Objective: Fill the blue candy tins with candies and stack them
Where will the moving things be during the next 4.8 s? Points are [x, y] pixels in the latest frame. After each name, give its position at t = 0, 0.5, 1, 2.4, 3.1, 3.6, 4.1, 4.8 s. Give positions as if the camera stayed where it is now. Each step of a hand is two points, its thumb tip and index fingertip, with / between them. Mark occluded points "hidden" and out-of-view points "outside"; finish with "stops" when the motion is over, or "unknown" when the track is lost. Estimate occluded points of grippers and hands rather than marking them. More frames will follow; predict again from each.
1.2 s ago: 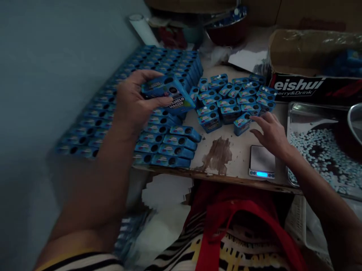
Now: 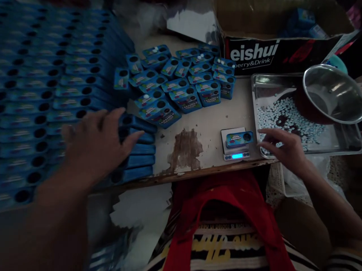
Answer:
blue candy tin: [239, 139] [239, 139] [239, 139] [252, 127] [237, 138] [237, 138] [238, 136] [239, 136]
left hand: [140, 130]/[125, 107] [191, 142]/[194, 125] [232, 151]/[224, 128] [250, 134]/[249, 122] [217, 139]/[209, 128] [236, 131]/[232, 129] [240, 134]/[239, 132] [241, 130]/[238, 132]
right hand: [257, 142]/[255, 133] [259, 141]/[257, 130] [293, 110]/[292, 120] [299, 108]/[300, 113] [284, 123]/[286, 121] [267, 120]/[268, 123] [249, 133]/[253, 133] [247, 132]/[249, 136]

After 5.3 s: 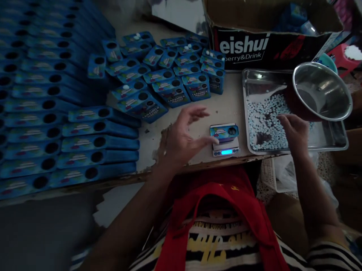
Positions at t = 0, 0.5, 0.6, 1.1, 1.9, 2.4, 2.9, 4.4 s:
blue candy tin: [225, 133] [255, 115] [254, 117] [228, 127] [223, 132] [223, 132] [235, 131] [104, 104]
blue candy tin: [141, 105] [141, 105] [141, 105] [141, 105] [141, 105] [141, 105] [141, 105] [225, 134]
left hand: [227, 134]/[216, 111] [253, 127]/[264, 129] [253, 125]/[264, 126] [229, 133]/[219, 122] [190, 141]/[177, 122] [200, 137]/[193, 124] [236, 139]/[238, 125] [125, 113]/[115, 92]

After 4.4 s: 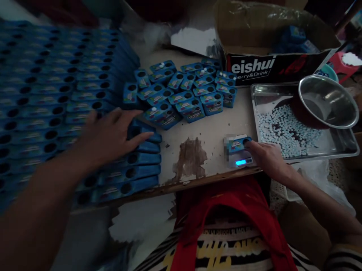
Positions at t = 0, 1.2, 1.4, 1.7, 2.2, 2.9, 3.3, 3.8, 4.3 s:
blue candy tin: [136, 125] [122, 125] stops
blue candy tin: [239, 145] [238, 145] [238, 145] [242, 144] [261, 130] [239, 143] [243, 142] [243, 142] [215, 131]
left hand: [152, 131]/[142, 113] [212, 157]/[217, 142] [219, 155]/[219, 140] [238, 149]/[237, 140] [250, 132]/[258, 130] [238, 150]/[229, 137] [211, 143]/[201, 134] [230, 145]/[224, 129] [215, 134]/[216, 122]
right hand: [249, 150]/[246, 151] [250, 138]/[252, 136] [252, 136]/[253, 135] [264, 133]/[266, 126] [274, 122]/[267, 128] [268, 136]/[268, 132] [267, 137]/[264, 131] [257, 131]/[255, 125] [230, 120]/[225, 117]

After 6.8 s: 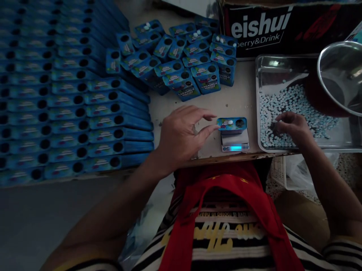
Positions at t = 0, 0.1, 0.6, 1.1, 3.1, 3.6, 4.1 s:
blue candy tin: [232, 125] [232, 125] [237, 125] [249, 122] [235, 129] stops
left hand: [218, 126]/[217, 119] [226, 122]/[225, 119] [245, 114]/[246, 111] [239, 124]/[246, 118] [177, 132]/[167, 123] unknown

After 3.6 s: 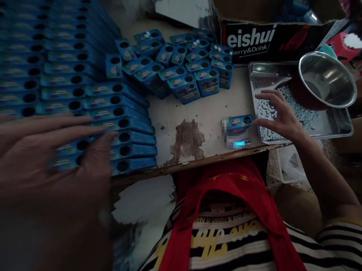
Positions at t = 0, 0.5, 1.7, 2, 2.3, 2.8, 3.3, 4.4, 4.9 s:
blue candy tin: [240, 123] [240, 123] [246, 112] [242, 112] [238, 122] [239, 122] [239, 122] [245, 120] outside
blue candy tin: [114, 66] [114, 66] [114, 66] [114, 66] [114, 66] [114, 66] [114, 66] [114, 66] [101, 64]
right hand: [251, 125]/[252, 98] [256, 126]/[257, 107] [257, 110]/[257, 110] [254, 109]/[257, 111] [266, 112]/[264, 103] [262, 108]/[263, 112] [248, 109]/[251, 112] [250, 85]/[249, 82] [101, 70]/[95, 60]

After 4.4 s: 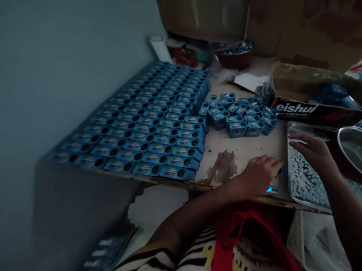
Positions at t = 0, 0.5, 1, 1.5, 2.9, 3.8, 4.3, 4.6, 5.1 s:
blue candy tin: [279, 170] [159, 78] [184, 87] [198, 101] [200, 117] stops
blue candy tin: [204, 109] [198, 109] [201, 100] [281, 146] [273, 172] [273, 172] [287, 166] [283, 164] [275, 160]
left hand: [272, 173]/[280, 167] [162, 80]/[147, 61] [182, 81]/[171, 71] [197, 102]/[197, 90] unknown
right hand: [290, 143]/[288, 140] [196, 111]/[197, 107] [210, 103]/[198, 96] [283, 148]/[282, 140] [300, 183]/[309, 165] [319, 162]/[314, 164] [313, 163]/[298, 163] [308, 164]/[297, 165] [299, 165]/[290, 160]

